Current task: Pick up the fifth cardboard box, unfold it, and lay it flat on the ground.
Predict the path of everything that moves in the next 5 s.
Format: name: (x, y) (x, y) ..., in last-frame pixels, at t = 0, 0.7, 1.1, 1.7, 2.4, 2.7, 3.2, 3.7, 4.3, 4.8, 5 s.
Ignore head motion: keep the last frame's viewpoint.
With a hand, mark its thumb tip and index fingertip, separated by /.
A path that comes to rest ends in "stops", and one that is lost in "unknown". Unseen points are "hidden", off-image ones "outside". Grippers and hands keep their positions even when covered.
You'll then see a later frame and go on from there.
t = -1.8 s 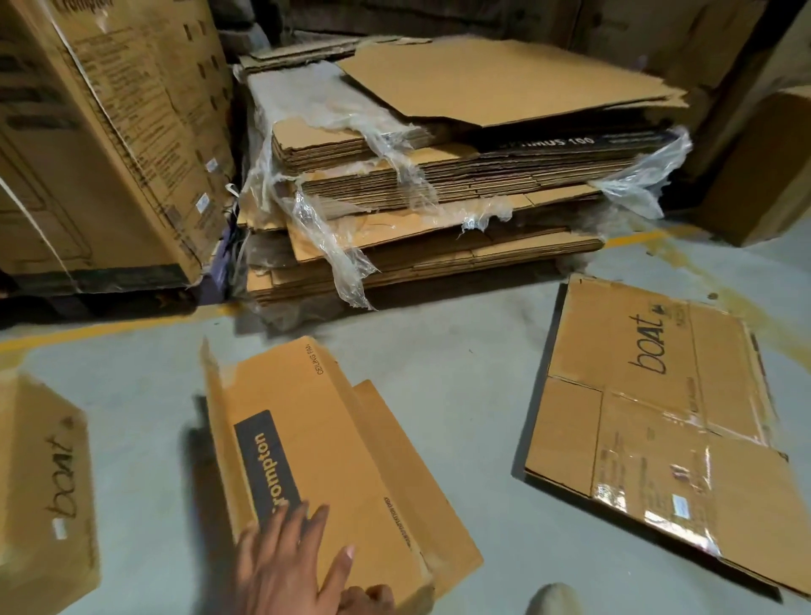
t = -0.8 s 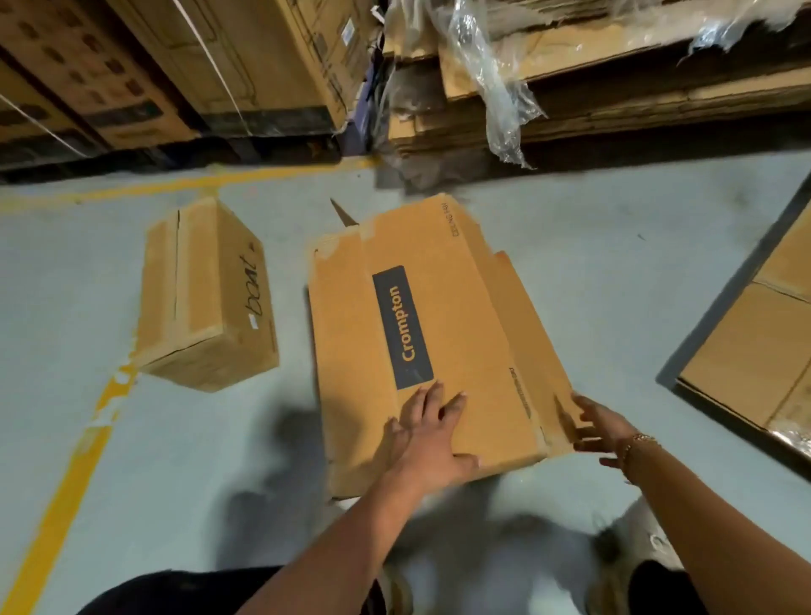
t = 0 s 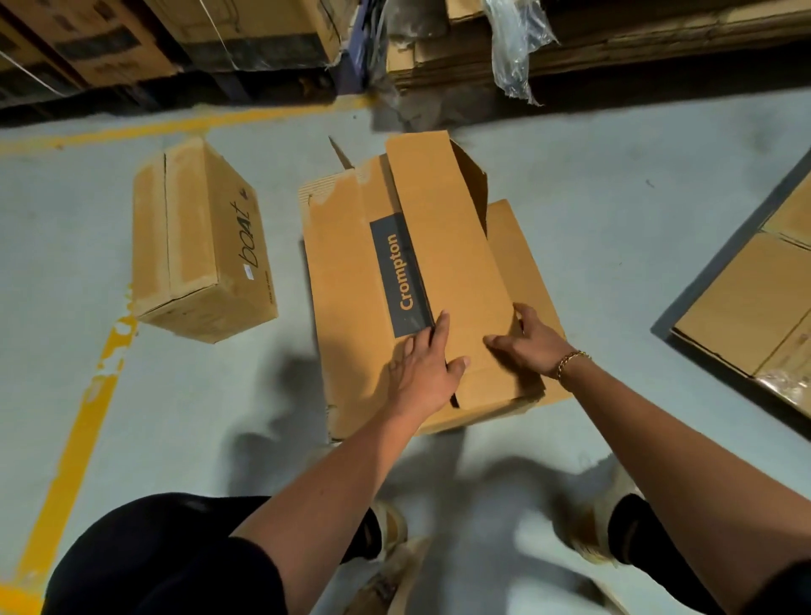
Crompton cardboard box: (424, 289) (435, 292) (435, 297) hidden hidden hidden (441, 281) (444, 292) (452, 307) (604, 277) (728, 289)
left hand: (467, 357)/(442, 311) (468, 360)/(444, 315) (470, 366)/(449, 334) unknown
right hand: (485, 338)/(512, 311) (535, 334)/(569, 341) (500, 399)/(517, 391) unknown

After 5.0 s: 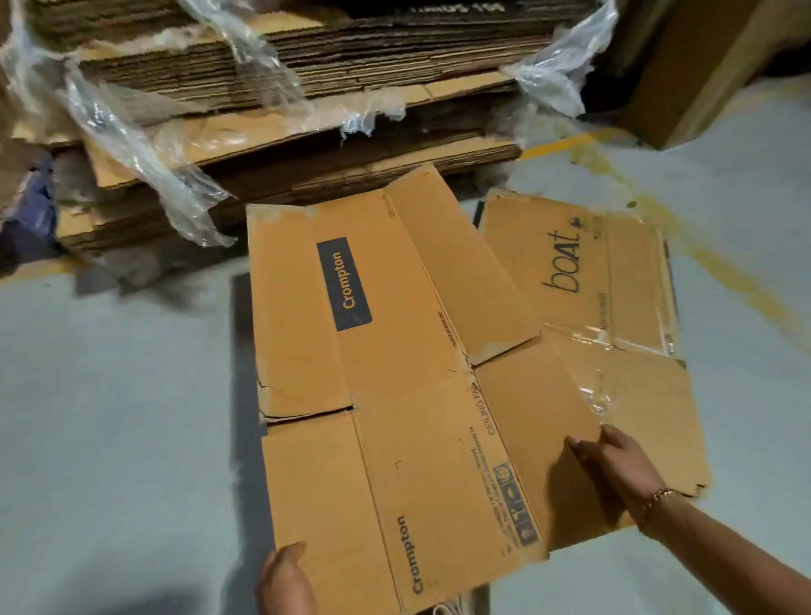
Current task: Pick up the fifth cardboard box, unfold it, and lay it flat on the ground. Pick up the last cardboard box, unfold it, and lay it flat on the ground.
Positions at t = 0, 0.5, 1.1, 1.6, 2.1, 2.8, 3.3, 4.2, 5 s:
Crompton cardboard box: (416, 380) (613, 333) (573, 325) (294, 442) stops
boAt cardboard box with white sticker: outside outside outside outside outside outside outside (128, 493) (172, 457)
left hand: (305, 554)/(305, 548) (446, 401)/(451, 391) (426, 395)/(396, 373) (43, 510)/(33, 471) outside outside outside outside outside/(131, 553)
right hand: (568, 443)/(576, 449) (688, 447)/(691, 450) (624, 419)/(652, 410) (343, 406)/(373, 385) outside outside outside outside/(166, 528) (244, 490)/(247, 473)

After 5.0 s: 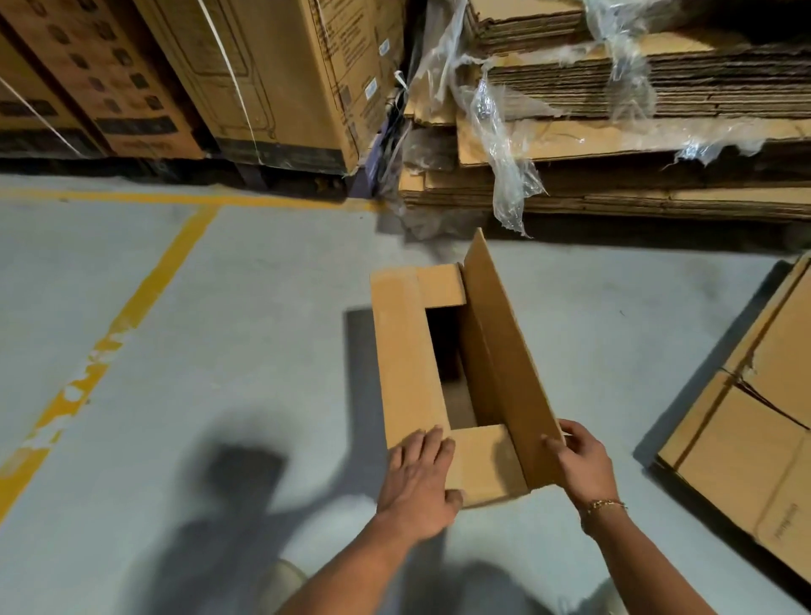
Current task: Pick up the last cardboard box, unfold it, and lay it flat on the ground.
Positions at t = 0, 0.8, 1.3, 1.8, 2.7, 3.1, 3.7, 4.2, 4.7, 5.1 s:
boAt cardboard box with white sticker: (456, 380) (443, 390) (425, 384) (429, 393) (418, 401) (419, 391) (424, 390) (428, 394) (449, 409) (434, 412)
left hand: (460, 486)/(448, 434) (385, 459)/(371, 440) (378, 464)/(358, 438) (424, 516)/(399, 500) (391, 325)/(366, 283) (376, 252)/(357, 261) (386, 362)/(369, 325) (355, 443)/(340, 411) (444, 469)/(428, 436) (439, 530)/(440, 475)
right hand: (543, 438)/(546, 426) (534, 457)/(567, 465) (528, 473)/(532, 455) (496, 458)/(530, 454) (475, 477)/(516, 434) unknown

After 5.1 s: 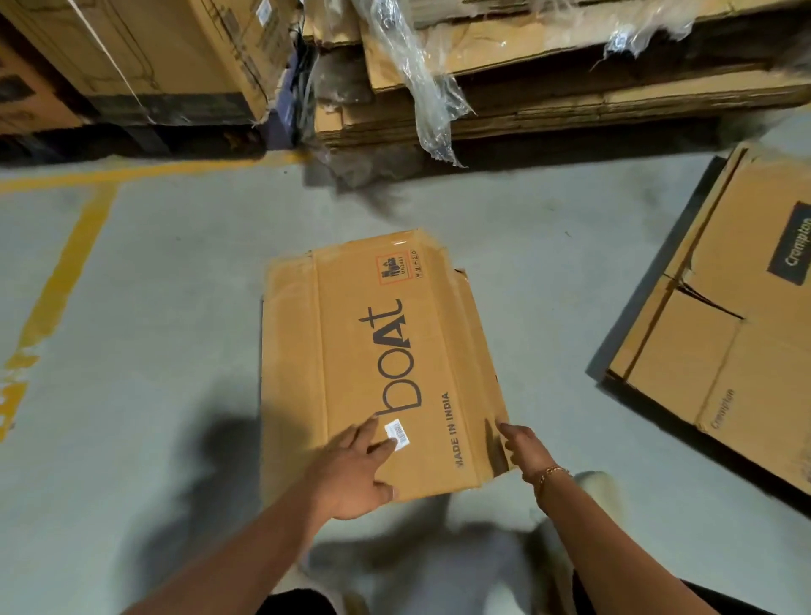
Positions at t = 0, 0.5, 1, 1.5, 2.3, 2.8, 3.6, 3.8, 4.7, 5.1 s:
boAt cardboard box with white sticker: (383, 370) (381, 370) (389, 368) (387, 369) hidden hidden (386, 348) (387, 359) (427, 351) (603, 326)
left hand: (396, 488)/(394, 433) (406, 406)/(394, 396) (414, 453)/(394, 382) (412, 451)/(393, 382) unknown
right hand: (499, 423)/(500, 433) (420, 438)/(434, 432) (450, 395)/(450, 397) (483, 460)/(492, 494) unknown

